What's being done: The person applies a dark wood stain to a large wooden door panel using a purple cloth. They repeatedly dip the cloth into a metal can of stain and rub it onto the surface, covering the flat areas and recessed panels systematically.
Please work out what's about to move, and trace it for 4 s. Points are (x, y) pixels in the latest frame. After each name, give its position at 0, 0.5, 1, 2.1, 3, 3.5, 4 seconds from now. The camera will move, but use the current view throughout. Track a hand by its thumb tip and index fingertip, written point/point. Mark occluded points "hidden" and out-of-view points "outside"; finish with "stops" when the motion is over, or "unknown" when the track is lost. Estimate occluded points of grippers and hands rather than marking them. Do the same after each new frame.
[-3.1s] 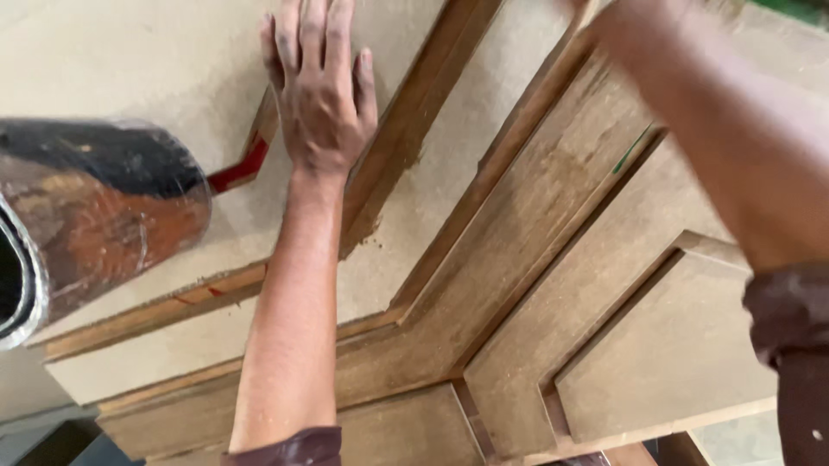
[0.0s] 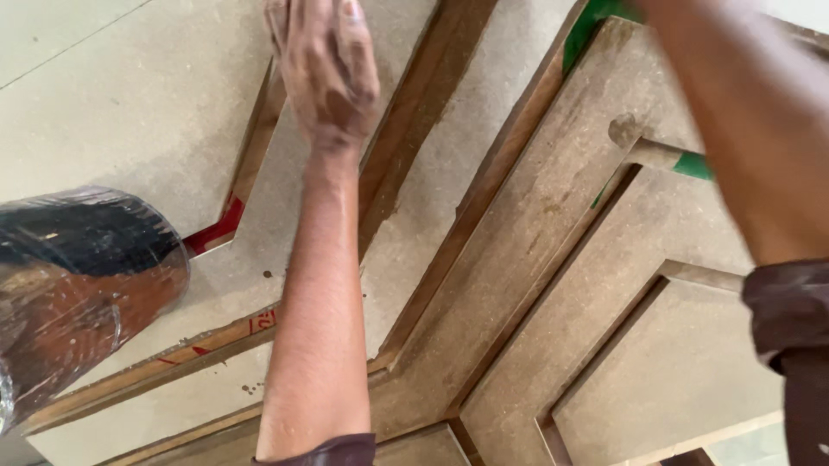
purple cloth: hidden hidden (385, 187) (309, 331) (243, 359) (399, 243) (582, 108)
left hand: (347, 14)/outside (322, 31)/outside (355, 119)/(355, 82) (203, 449)/(155, 446) (194, 443)/(146, 448) (437, 337)/(421, 308) (437, 336)/(411, 306)

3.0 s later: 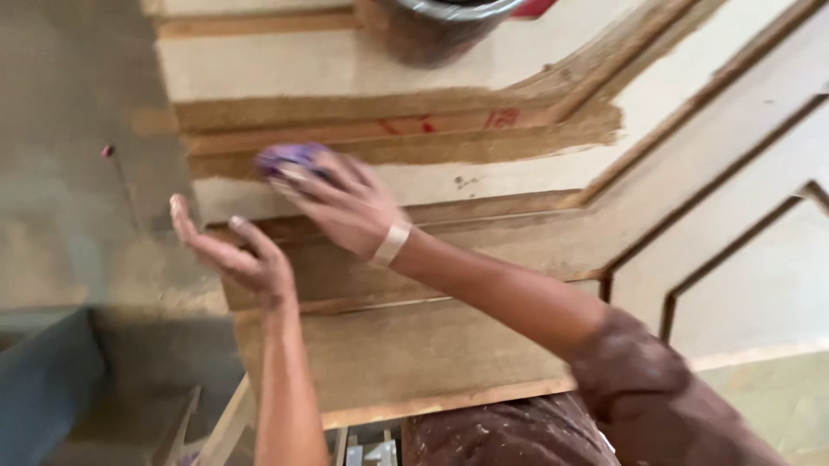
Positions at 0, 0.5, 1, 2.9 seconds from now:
purple cloth: (290, 160) (494, 94) (713, 23) (760, 60)
left hand: (228, 219)/(174, 206) (490, 202)/(490, 167) (489, 201)/(477, 165) (536, 227)/(515, 192)

